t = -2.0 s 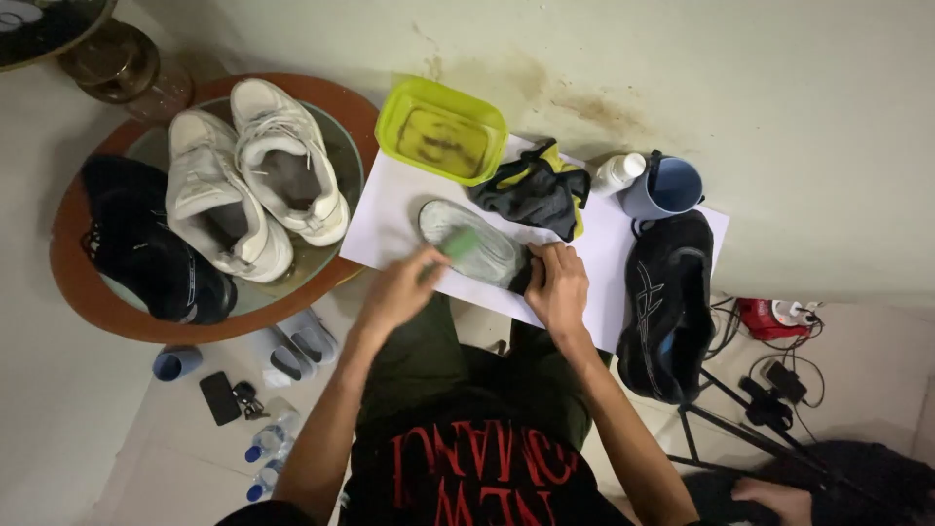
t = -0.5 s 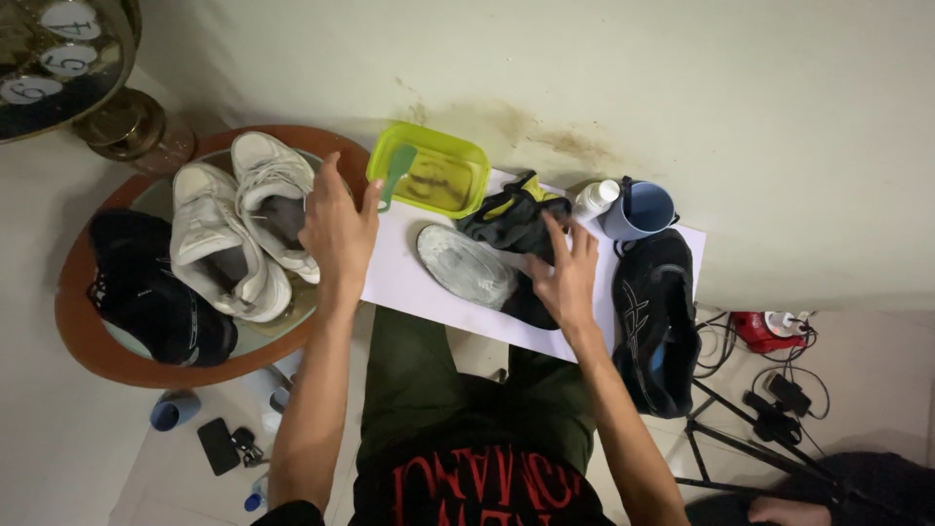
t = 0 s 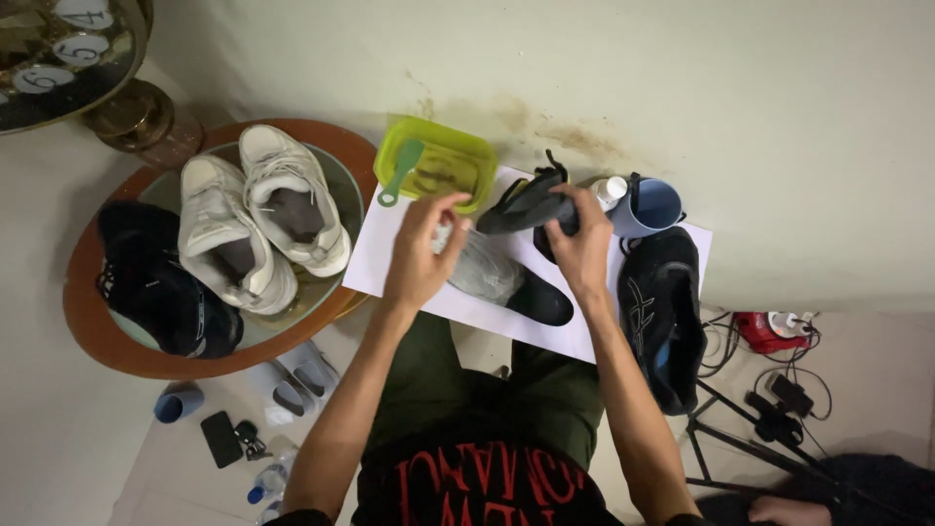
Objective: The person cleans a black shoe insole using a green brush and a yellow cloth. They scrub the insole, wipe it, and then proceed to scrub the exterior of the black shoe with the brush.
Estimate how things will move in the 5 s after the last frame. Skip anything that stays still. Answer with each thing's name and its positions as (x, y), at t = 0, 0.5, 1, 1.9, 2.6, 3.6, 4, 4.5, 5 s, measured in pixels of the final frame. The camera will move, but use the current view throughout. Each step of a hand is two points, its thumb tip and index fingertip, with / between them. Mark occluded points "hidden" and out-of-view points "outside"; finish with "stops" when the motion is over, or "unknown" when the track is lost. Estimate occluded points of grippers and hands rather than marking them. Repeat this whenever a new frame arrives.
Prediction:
grey and yellow cloth: (529, 205) (522, 265) (471, 245) (504, 282) (433, 256) (489, 260) (420, 251) (398, 251) (492, 250)
black shoe insole: (501, 279) (501, 279) (501, 279) (481, 267) (498, 276) (505, 277) (500, 279) (517, 266) (579, 264)
left hand: (469, 225)/(470, 200) (507, 249)/(512, 208) (483, 244)/(473, 204) (524, 295)/(531, 268) (452, 255)/(456, 233) (510, 263)/(519, 254) (437, 241)/(445, 235) (400, 244)/(399, 219) (510, 256)/(519, 236)
right hand: (547, 216)/(552, 189) (533, 225)/(536, 205) (520, 279)/(528, 232) (551, 297)/(534, 273) (550, 292)/(535, 276) (520, 284)/(526, 269) (521, 282)/(528, 269) (547, 271)/(544, 263) (584, 276)/(576, 278)

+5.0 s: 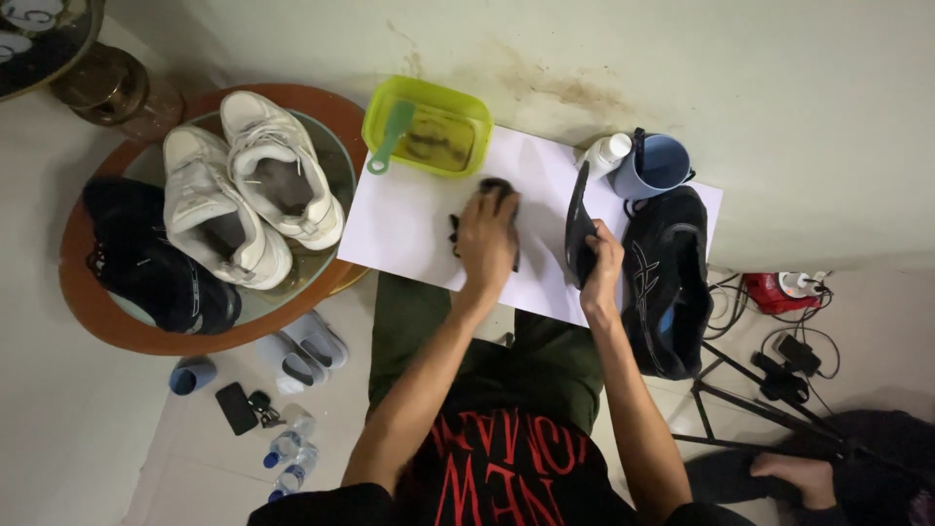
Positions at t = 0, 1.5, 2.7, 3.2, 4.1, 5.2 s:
green scrub brush: (393, 134) (393, 134) (393, 134) (393, 134) (393, 134) (426, 124)
grey and yellow cloth: (489, 215) (399, 206) (546, 158) (536, 164) stops
black shoe insole: (579, 228) (588, 224) (540, 219) (490, 237) stops
left hand: (508, 221)/(516, 200) (413, 220)/(412, 184) (525, 178)/(518, 140) (452, 228)/(449, 215) (394, 154)/(378, 128) (418, 127)/(423, 115)
right hand: (585, 240)/(577, 243) (595, 237)/(585, 239) (581, 240)/(571, 236) (524, 245)/(525, 235) (495, 247)/(484, 228) (491, 246)/(486, 228)

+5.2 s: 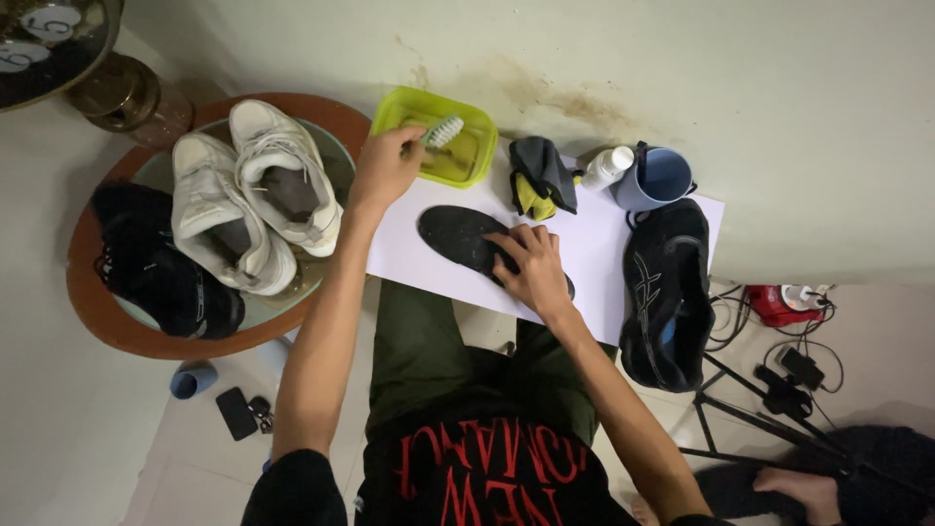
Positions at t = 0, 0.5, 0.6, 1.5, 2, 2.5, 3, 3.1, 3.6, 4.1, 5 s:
green scrub brush: (431, 137) (454, 242) (446, 225) (470, 254) (441, 227) (478, 247) (419, 235) (411, 213) (440, 254) (429, 241) (495, 249)
left hand: (423, 140)/(428, 128) (448, 256)/(450, 248) (444, 243)/(444, 238) (471, 275)/(468, 269) (442, 246)/(433, 241) (476, 262)/(461, 249) (415, 252)/(405, 246) (419, 232)/(403, 224) (444, 273)/(423, 261) (435, 257)/(414, 240) (496, 264)/(485, 246)
right hand: (495, 257)/(489, 240) (495, 257)/(499, 252) (494, 257)/(500, 252) (495, 256)/(501, 253) (492, 255)/(499, 255) (494, 257)/(502, 254) (494, 256)/(498, 254) (493, 256)/(499, 256) (494, 258)/(499, 254) (495, 258)/(499, 264) (498, 269)/(499, 265)

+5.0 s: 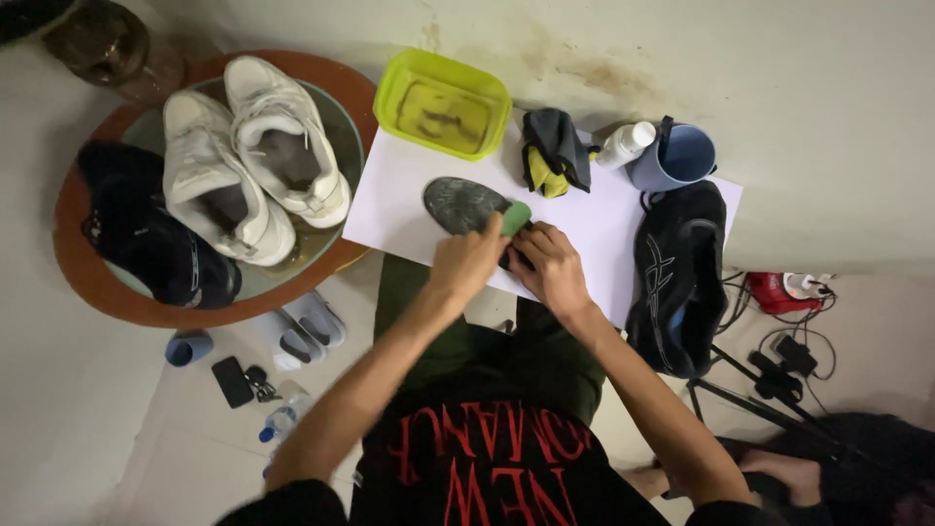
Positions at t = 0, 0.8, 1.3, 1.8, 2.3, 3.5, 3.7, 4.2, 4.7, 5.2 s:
green scrub brush: (507, 225) (439, 221) (472, 260) (432, 218) (496, 239) (463, 235) (424, 215) (444, 237) (469, 237) (454, 243)
left hand: (508, 241)/(496, 222) (441, 242)/(424, 233) (473, 283)/(462, 272) (434, 241)/(422, 232) (497, 258)/(483, 237) (465, 260)/(451, 251) (419, 232)/(413, 211) (429, 229)/(428, 231) (451, 236)/(456, 239) (429, 247)/(439, 248)
right hand: (511, 246)/(512, 243) (501, 252)/(512, 239) (510, 246)/(511, 243) (517, 248)/(520, 254) (519, 251)/(525, 260) (505, 256)/(523, 240) (506, 255)/(517, 229) (516, 247)/(517, 236) stops

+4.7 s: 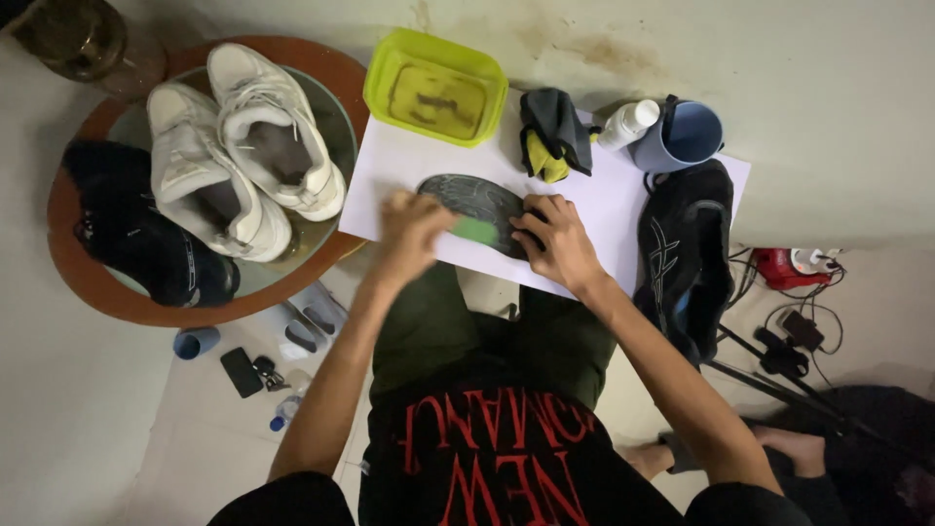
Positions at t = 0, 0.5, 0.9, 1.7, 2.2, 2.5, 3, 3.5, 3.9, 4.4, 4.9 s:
green scrub brush: (465, 228) (450, 234) (400, 192) (406, 214) (450, 230) (447, 184) (513, 218) (477, 201) (449, 206) (452, 207) (486, 231)
left hand: (447, 228)/(451, 230) (425, 239)/(435, 241) (389, 212)/(391, 211) (387, 229)/(386, 229) (427, 235)/(436, 236) (433, 199)/(436, 200) (507, 233)/(503, 233) (471, 215)/(466, 212) (447, 226)/(438, 222) (451, 231)/(451, 232) (481, 257)/(477, 252)
right hand: (515, 234)/(516, 227) (517, 235)/(517, 228) (517, 234)/(517, 229) (512, 235)/(514, 228) (513, 236)/(514, 228) (514, 238)/(516, 238) (522, 237)/(521, 240) (529, 238)/(532, 245) (533, 237)/(539, 243) (535, 237)/(539, 244) (526, 236)/(532, 242)

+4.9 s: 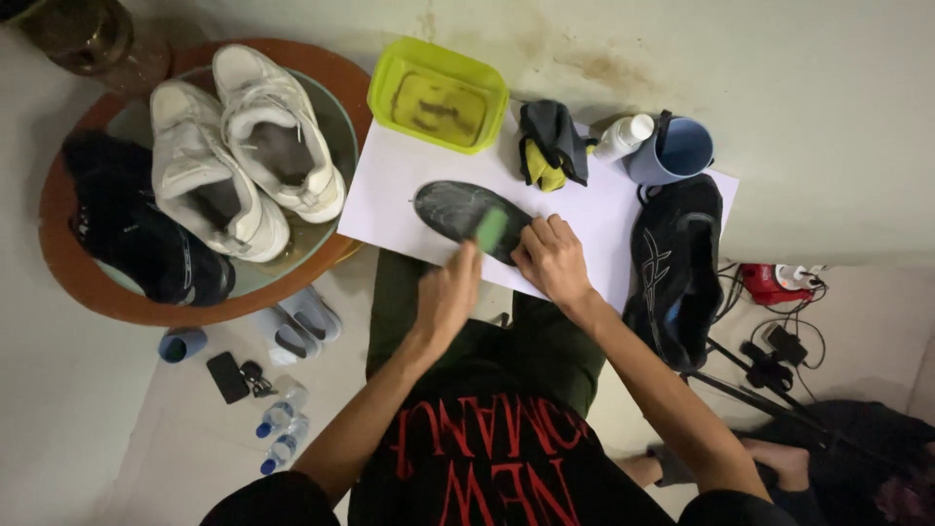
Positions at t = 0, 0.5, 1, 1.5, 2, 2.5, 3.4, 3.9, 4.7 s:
green scrub brush: (486, 237) (479, 259) (422, 226) (404, 209) (433, 219) (431, 211) (412, 203) (450, 224) (480, 226)
black shoe insole: (489, 224) (492, 221) (493, 221) (496, 222) (494, 223) (487, 221) (527, 202) (491, 231) (506, 236)
left hand: (481, 261)/(477, 256) (469, 283)/(460, 275) (421, 253)/(404, 238) (406, 229)/(394, 220) (422, 244)/(421, 228) (422, 231)/(425, 219) (402, 227)/(403, 211) (448, 242)/(437, 224) (481, 243)/(471, 224)
right hand: (525, 243)/(530, 249) (526, 239)/(532, 248) (524, 240)/(529, 249) (529, 236)/(536, 241) (505, 218)/(510, 194) (484, 217)/(491, 189) (558, 212)/(570, 193) (510, 290)/(502, 304) (489, 267)/(512, 212)

